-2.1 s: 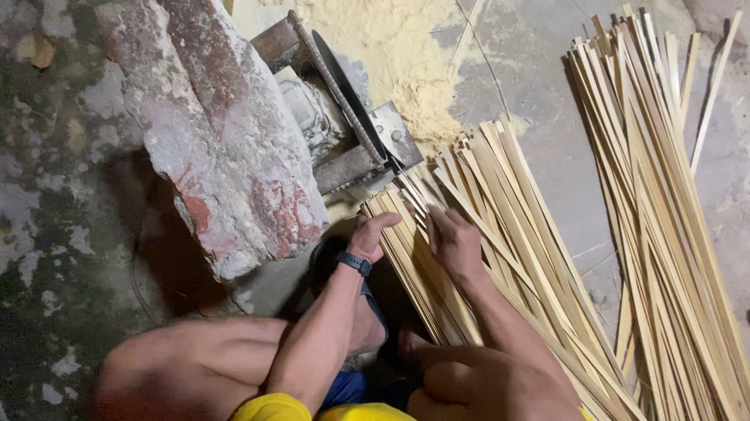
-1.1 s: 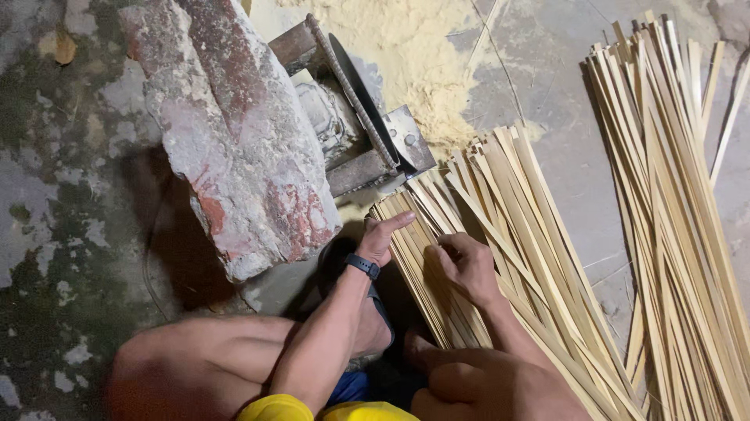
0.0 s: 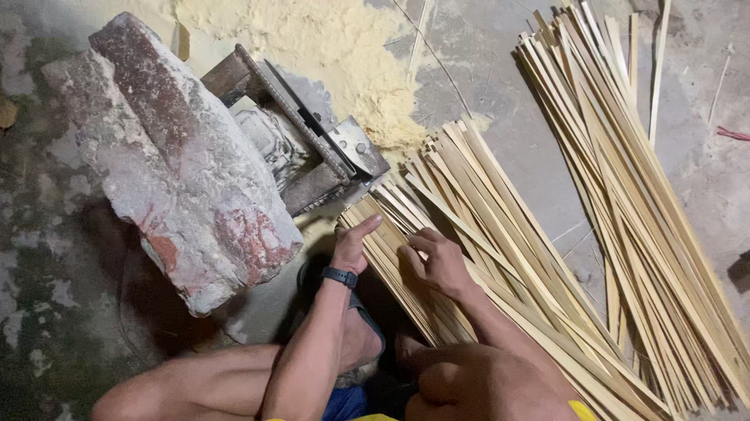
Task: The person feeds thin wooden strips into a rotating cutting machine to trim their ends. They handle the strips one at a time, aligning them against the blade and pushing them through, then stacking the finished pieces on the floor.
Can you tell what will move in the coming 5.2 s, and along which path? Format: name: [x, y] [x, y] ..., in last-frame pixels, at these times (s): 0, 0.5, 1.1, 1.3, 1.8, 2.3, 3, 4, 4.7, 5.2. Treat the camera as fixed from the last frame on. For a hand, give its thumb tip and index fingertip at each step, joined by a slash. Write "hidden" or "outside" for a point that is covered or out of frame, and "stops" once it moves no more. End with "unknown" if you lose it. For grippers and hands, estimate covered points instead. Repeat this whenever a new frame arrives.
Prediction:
thin wooden strip: [445, 278] [440, 261] [444, 262] [443, 263] hidden hidden hidden hidden hidden hidden
thin wooden strip: hidden hidden hidden hidden [437, 280] [438, 257] [441, 257] [441, 259] hidden hidden
right hand: [407, 244]/[405, 233] [386, 202]/[376, 195] [397, 215]/[387, 192] [389, 213]/[381, 193] [408, 254]/[408, 246] [385, 214]/[378, 198] [390, 209]/[385, 202] [390, 209]/[382, 198] [418, 236]/[413, 225] [402, 217]/[395, 206]

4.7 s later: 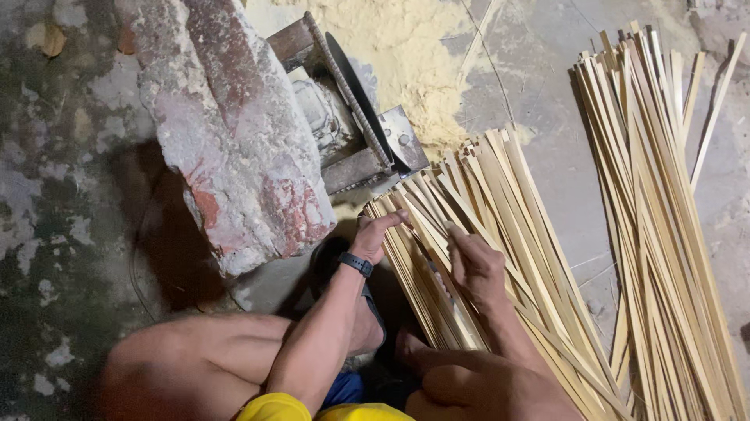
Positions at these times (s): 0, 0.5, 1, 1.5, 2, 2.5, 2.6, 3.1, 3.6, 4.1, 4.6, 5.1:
thin wooden strip: hidden hidden hidden hidden [461, 279] [463, 262] [470, 269] hidden hidden hidden hidden hidden
left hand: [402, 215]/[406, 215] [401, 216]/[406, 213] [404, 205]/[407, 205] [395, 217]/[398, 215] [402, 212]/[405, 207] [397, 214]/[401, 209] [398, 213]/[405, 205] [398, 214]/[401, 207] [399, 212]/[399, 206] [400, 210]/[402, 206] [402, 210]/[406, 206] [400, 210]/[403, 200]
right hand: [449, 240]/[445, 227] [435, 218]/[430, 206] [442, 225]/[444, 213] [419, 211]/[414, 180] [435, 241]/[433, 231] [424, 204]/[420, 187] [443, 217]/[443, 202] [441, 235]/[437, 223] [422, 204]/[413, 202] [435, 220]/[426, 205] [435, 237]/[436, 222] [428, 207]/[427, 198]

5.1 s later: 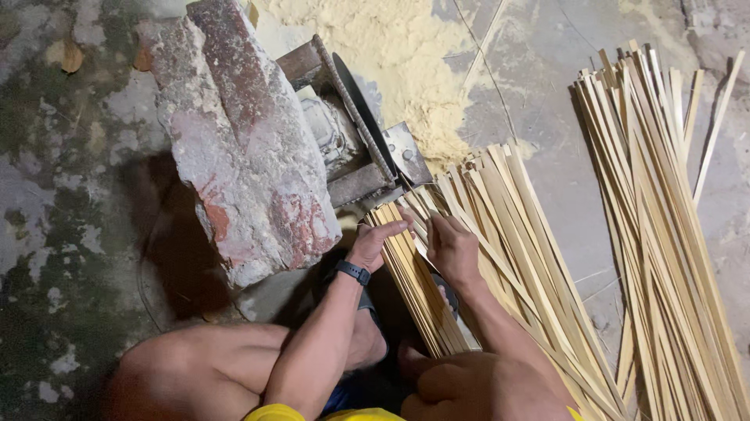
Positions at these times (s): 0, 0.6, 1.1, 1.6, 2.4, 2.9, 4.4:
right hand: [430, 222]/[429, 213] [423, 212]/[434, 219] [430, 216]/[439, 223] [434, 250]/[432, 240] [438, 250]/[435, 238] [433, 220]/[425, 209] [420, 211]/[411, 200]

